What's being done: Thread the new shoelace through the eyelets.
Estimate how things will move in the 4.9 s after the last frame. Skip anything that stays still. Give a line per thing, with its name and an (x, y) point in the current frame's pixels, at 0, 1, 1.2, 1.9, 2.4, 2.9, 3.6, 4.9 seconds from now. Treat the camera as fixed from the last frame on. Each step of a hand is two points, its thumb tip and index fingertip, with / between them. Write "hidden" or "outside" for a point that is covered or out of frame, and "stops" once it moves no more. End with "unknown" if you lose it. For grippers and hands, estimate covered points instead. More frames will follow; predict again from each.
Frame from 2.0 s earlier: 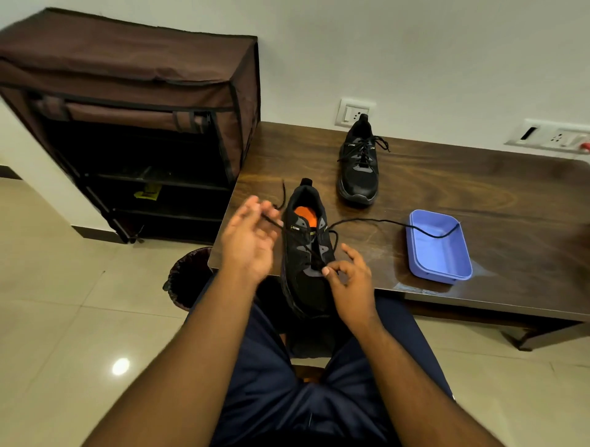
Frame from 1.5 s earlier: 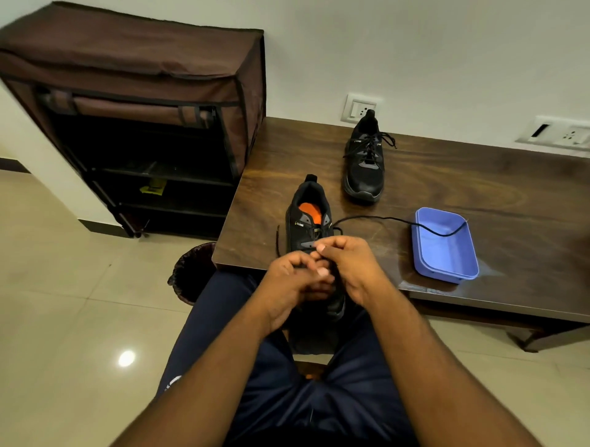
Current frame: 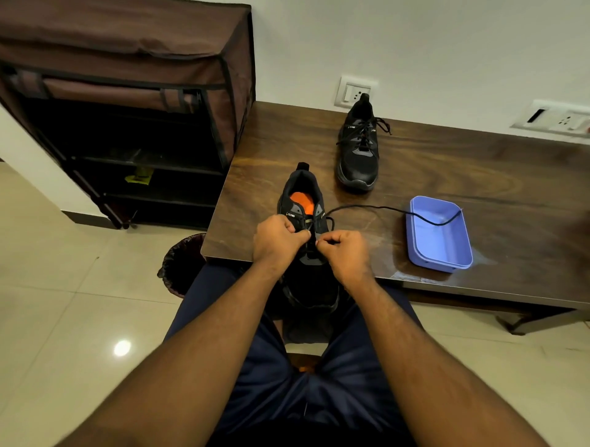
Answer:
black sneaker with orange insole: (306, 240) (307, 237) (303, 238) (303, 239) (301, 227) (296, 224) stops
black shoelace: (324, 226) (314, 231) (298, 244) (321, 236) (318, 232) (306, 222) (310, 223) (295, 235)
left hand: (308, 231)/(293, 236) (287, 240)/(292, 237) (201, 227)/(208, 223) (314, 316)/(304, 243) (310, 281)/(291, 240) (282, 247)/(281, 251) (287, 234)/(285, 217) (206, 196)/(220, 193)
right hand: (317, 241)/(311, 242) (304, 252)/(293, 246) (308, 268)/(299, 241) (308, 321)/(321, 251) (315, 294)/(324, 279) (306, 258)/(299, 236) (296, 263)/(306, 220) (299, 263)/(310, 229)

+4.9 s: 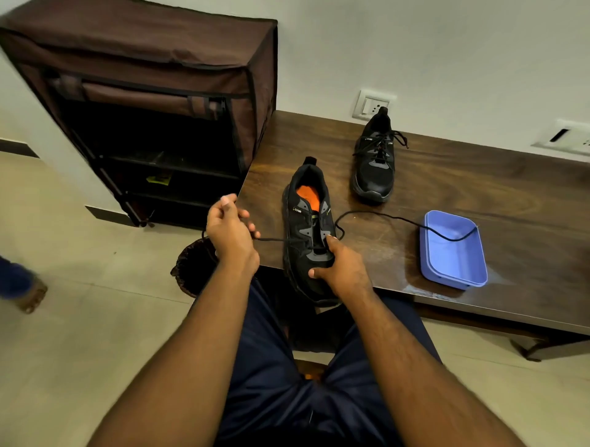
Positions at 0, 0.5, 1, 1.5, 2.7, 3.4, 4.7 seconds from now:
black shoelace: (309, 241) (318, 249) (335, 246) (323, 254) (327, 236) (330, 239) (365, 214)
left hand: (226, 199)/(239, 197) (312, 265)/(312, 274) (328, 256)/(326, 232) (272, 239)/(262, 217) (310, 232)/(315, 234) (325, 238)/(328, 240) (342, 257)/(317, 218)
right hand: (311, 270)/(323, 237) (323, 268)/(318, 263) (334, 254)/(333, 256) (358, 249)/(350, 247) (319, 236)/(326, 239) (332, 241)/(325, 249) (434, 171)/(427, 177)

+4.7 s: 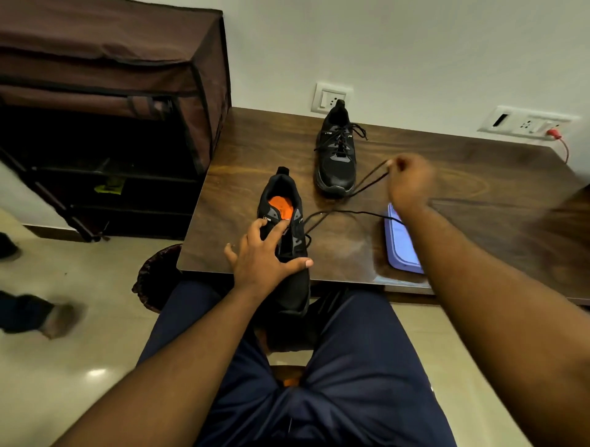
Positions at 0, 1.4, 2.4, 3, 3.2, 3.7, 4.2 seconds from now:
black shoelace: (330, 210) (311, 244) (311, 242) (306, 245) (307, 238) (302, 240) (288, 236)
left hand: (310, 257)/(282, 219) (299, 248)/(267, 226) (265, 266)/(266, 267) (255, 263)/(256, 263) (262, 266)/(268, 264) (265, 260)/(247, 225) (278, 266)/(258, 237)
right hand: (392, 162)/(386, 169) (318, 258)/(313, 249) (344, 227)/(345, 220) (326, 245)/(334, 201) (269, 270)/(262, 252) (273, 272)/(266, 267) (292, 229)/(284, 228)

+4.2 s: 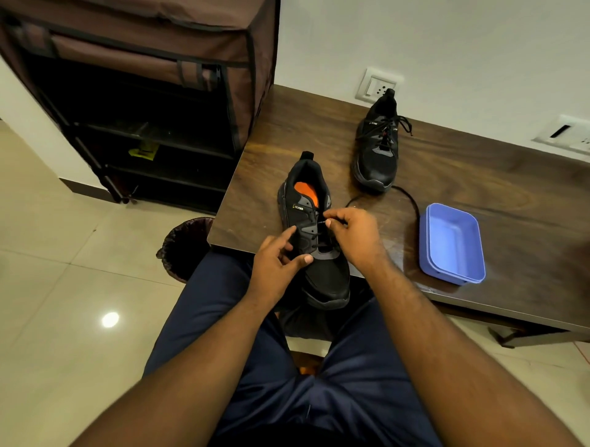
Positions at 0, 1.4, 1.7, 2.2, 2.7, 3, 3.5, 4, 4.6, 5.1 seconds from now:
black sneaker with orange insole: (314, 233) (319, 234) (320, 234) (321, 234) (320, 236) (321, 238) (323, 241) (325, 243) stops
black shoelace: (324, 226) (328, 233) (328, 232) (330, 234) (326, 235) (327, 237) (325, 239) (319, 238) (312, 234) (327, 241)
left hand: (309, 255)/(293, 222) (316, 252)/(312, 223) (314, 250)/(311, 226) (316, 249)/(307, 222) (313, 242)/(307, 223) (315, 240)/(313, 224) (306, 230)/(309, 227) (237, 208)/(238, 193) (169, 221)/(173, 224) (293, 235)/(293, 244)
right hand: (330, 219)/(321, 217) (331, 232)/(330, 237) (325, 230)/(319, 234) (332, 233)/(328, 240) (322, 231)/(317, 233) (324, 235)/(323, 235) (325, 232)/(321, 234) (348, 236)/(337, 215) (335, 236)/(328, 223) (356, 247)/(351, 247)

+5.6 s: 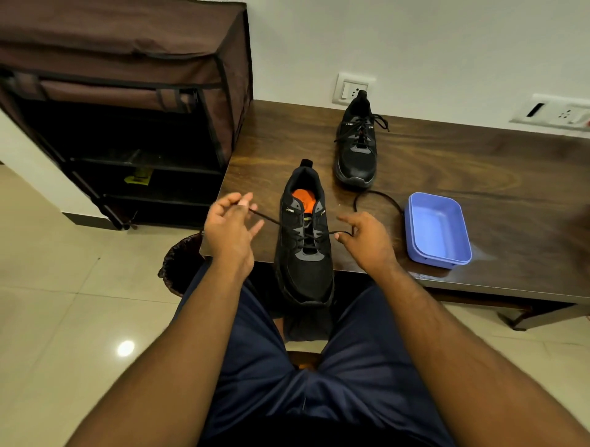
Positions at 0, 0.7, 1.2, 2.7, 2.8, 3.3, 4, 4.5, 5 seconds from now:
black shoelace: (308, 235) (311, 238) (301, 245) (315, 231) (315, 231) (302, 231) (314, 235) (315, 233) (330, 236)
left hand: (246, 203)/(241, 196) (264, 240)/(265, 229) (276, 243)/(277, 236) (310, 233)/(312, 224) (313, 235)/(317, 226) (295, 224)/(298, 221) (311, 230)/(315, 237) (311, 240)/(312, 229) (313, 242)/(303, 217)
right hand: (339, 233)/(338, 215) (345, 232)/(344, 232) (312, 251)/(312, 252) (315, 225)/(316, 223) (315, 220)/(321, 226) (301, 227)/(312, 233) (316, 229)/(312, 237) (319, 227)/(317, 230) (334, 220)/(337, 208)

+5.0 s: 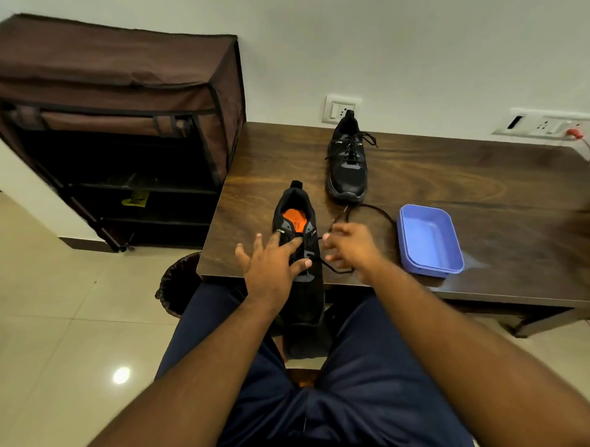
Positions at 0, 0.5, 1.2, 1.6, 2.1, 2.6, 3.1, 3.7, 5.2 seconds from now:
black shoelace: (324, 251) (342, 218) (318, 253) (316, 247) (303, 253) (307, 249) (310, 242) (297, 247) (294, 250)
left hand: (308, 257)/(298, 234) (307, 257)/(295, 234) (285, 249)/(285, 242) (285, 254)/(291, 266) (275, 255)/(277, 255) (297, 239)/(280, 236) (306, 236)/(287, 243) (290, 238)/(291, 249) (252, 244)/(262, 251)
right hand: (327, 235)/(330, 224) (402, 152)/(398, 150) (314, 276)/(303, 265) (343, 240)/(335, 238) (322, 249)/(313, 246) (286, 264)/(282, 262) (323, 236)/(319, 231) (301, 239)/(297, 237) (308, 250)/(307, 252)

